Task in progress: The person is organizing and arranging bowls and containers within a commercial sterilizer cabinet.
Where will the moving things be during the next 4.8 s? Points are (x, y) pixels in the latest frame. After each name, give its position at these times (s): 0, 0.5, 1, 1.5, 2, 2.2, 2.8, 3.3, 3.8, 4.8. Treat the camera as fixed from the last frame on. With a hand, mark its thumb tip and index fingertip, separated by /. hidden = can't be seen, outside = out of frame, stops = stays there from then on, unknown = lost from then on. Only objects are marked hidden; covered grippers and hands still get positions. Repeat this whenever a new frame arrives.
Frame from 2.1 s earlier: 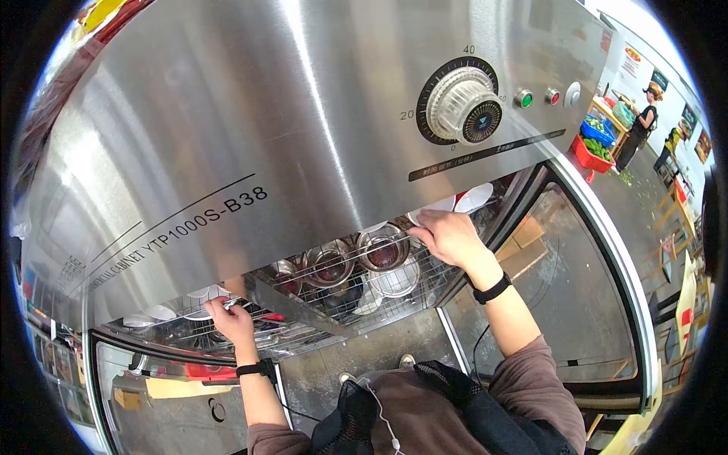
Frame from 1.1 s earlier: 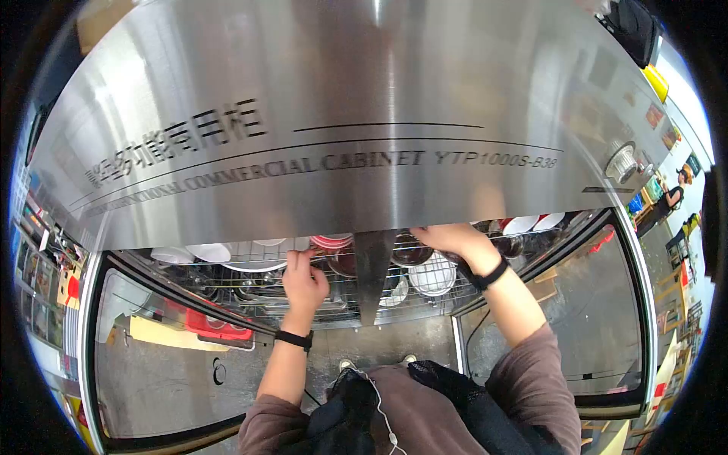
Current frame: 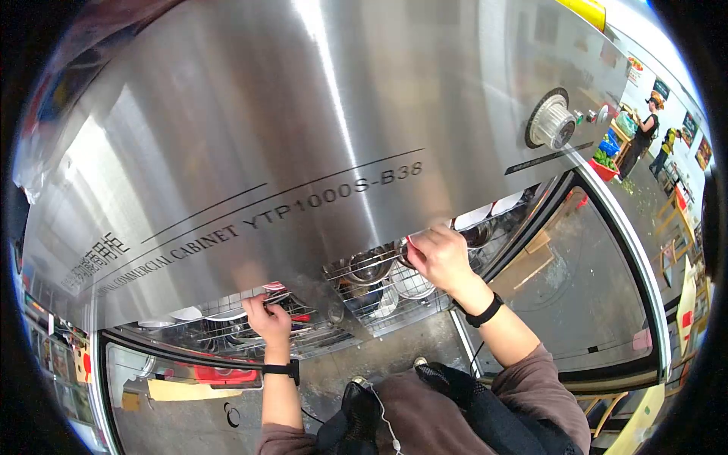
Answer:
red and white bowl: hidden hidden hidden (273, 286) (273, 286) (274, 283) (247, 287) (354, 353) (424, 238) hidden
left hand: (266, 308)/(265, 296) (268, 307)/(264, 298) (268, 308)/(264, 297) (268, 310)/(264, 294) (269, 314)/(257, 297) (269, 294)/(267, 278) (242, 300)/(235, 293) (334, 375)/(332, 364) (419, 262)/(421, 256) (383, 319)/(391, 306)
right hand: (411, 247)/(418, 247) (410, 235)/(414, 233) (399, 229)/(402, 210) (408, 218)/(408, 206) (406, 224)/(407, 211) (406, 227)/(410, 213) (405, 227)/(413, 221) (410, 221)/(413, 208) (476, 239)/(478, 234) (404, 242)/(428, 248)

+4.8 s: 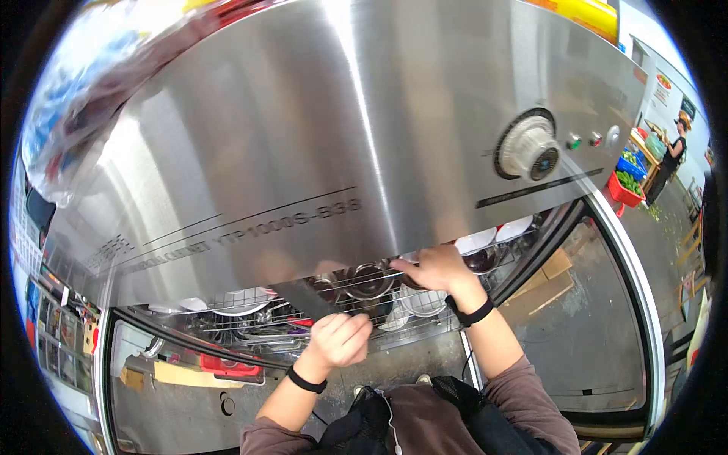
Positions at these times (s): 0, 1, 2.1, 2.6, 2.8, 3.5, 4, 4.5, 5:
red and white bowl: hidden (262, 293) (421, 265) (431, 243) (430, 247) hidden hidden hidden hidden
red and white bowl: hidden hidden hidden hidden hidden (264, 294) (270, 290) (240, 305) (377, 342)
left hand: (361, 335)/(368, 324) (253, 298)/(253, 294) (407, 290)/(410, 285) (419, 265)/(422, 261) (409, 274)/(414, 257) (259, 307)/(260, 292) (268, 300)/(266, 293) (237, 321)/(234, 317) (352, 364)/(354, 357)
right hand: (392, 263)/(421, 271) (399, 245)/(404, 235) (468, 258)/(469, 252) (432, 285)/(438, 261) (415, 281)/(427, 269) (390, 252)/(405, 236) (392, 253)/(405, 237) (391, 254)/(407, 230) (396, 256)/(417, 256)

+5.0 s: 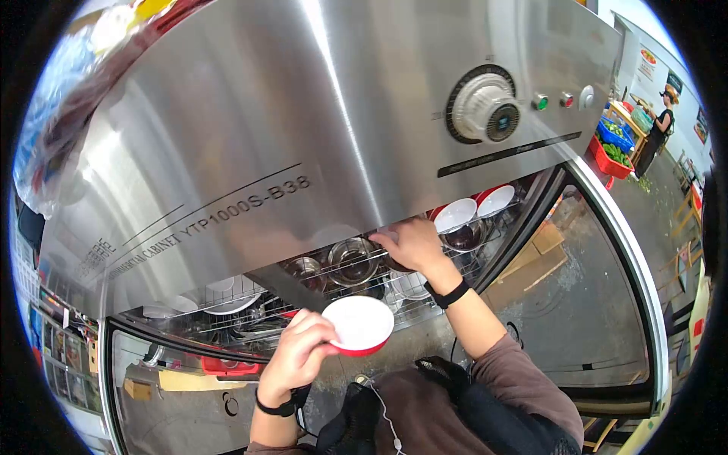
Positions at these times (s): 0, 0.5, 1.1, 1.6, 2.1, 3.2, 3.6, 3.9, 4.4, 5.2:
red and white bowl: (357, 325) (405, 241) (405, 221) (410, 221) (405, 227) hidden hidden hidden hidden hidden
left hand: (334, 350)/(335, 342) (392, 264)/(390, 256) (397, 238)/(396, 231) (394, 245)/(394, 239) (368, 299)/(379, 290) (250, 315)/(239, 295) (252, 312)/(240, 294) stops
right hand: (374, 238)/(396, 236) (446, 248)/(449, 246) (444, 261)/(447, 258) (407, 273)/(417, 244) (389, 267)/(401, 241) (281, 213)/(286, 202) (289, 225)/(293, 212) (327, 257)/(321, 247) (394, 251)/(392, 244) (389, 243)/(394, 242)

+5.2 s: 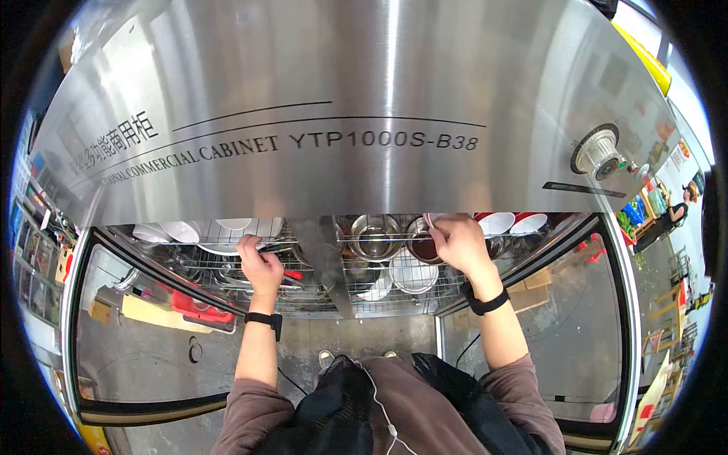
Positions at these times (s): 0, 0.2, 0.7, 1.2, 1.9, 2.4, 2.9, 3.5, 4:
red and white bowl: hidden hidden hidden hidden hidden (434, 231) (459, 227) (450, 227) hidden
right hand: (434, 231)/(438, 231) (432, 226)/(440, 229) (401, 217)/(404, 208) (334, 173)/(337, 164) (349, 193)/(353, 187) (419, 257)/(419, 243) (443, 249)/(446, 238) (430, 236)/(442, 236) (416, 239)/(435, 226)

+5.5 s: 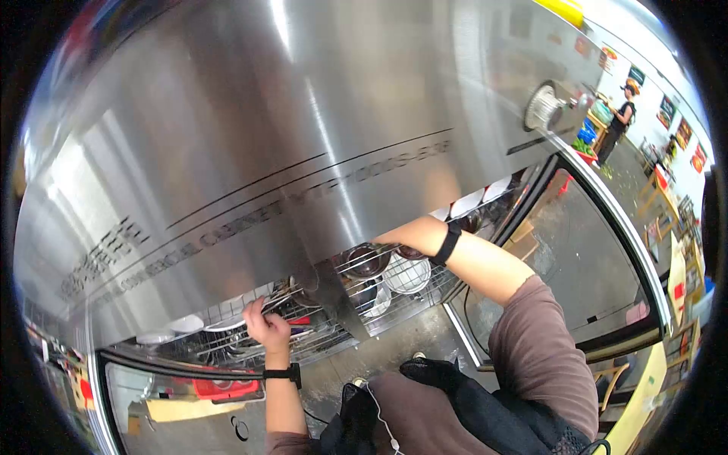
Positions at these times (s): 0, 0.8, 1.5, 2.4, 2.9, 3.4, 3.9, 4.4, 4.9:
small stack of red and white bowls: hidden (472, 208) (497, 203) (478, 216) (437, 218) (430, 210) (431, 217) stops
right hand: (355, 230)/(354, 221) (474, 237)/(478, 231) (491, 220)/(497, 217) (473, 239)/(481, 236) (433, 247)/(439, 242) (424, 230)/(428, 225) (425, 237)/(431, 230) (416, 227)/(431, 190) (449, 221)/(473, 182)

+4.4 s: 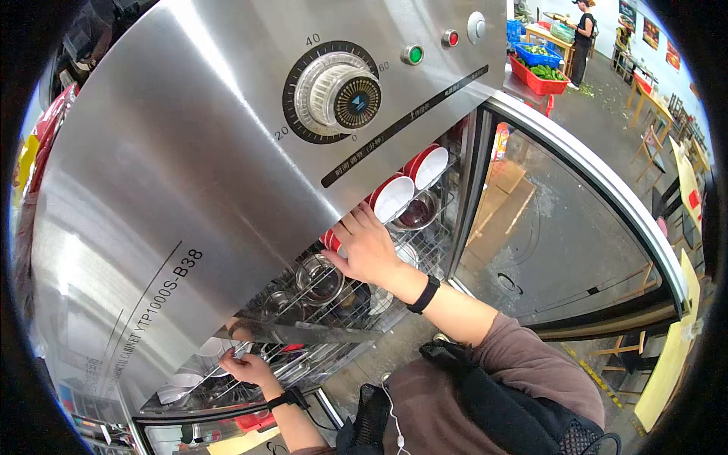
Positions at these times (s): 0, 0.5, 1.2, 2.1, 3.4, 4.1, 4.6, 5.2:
glass cabinet door with metal frame: (214, 436) (214, 436) (214, 436) (214, 436) (214, 436) outside outside (264, 449)
left hand: (241, 359)/(233, 349) (242, 359)/(233, 349) (245, 359)/(231, 350) outside outside outside outside outside
right hand: (329, 255)/(331, 212) (367, 235)/(382, 183) (419, 277)/(415, 270) (483, 378)/(489, 374) (473, 380)/(476, 375) (416, 435)/(419, 428) outside outside/(364, 454)

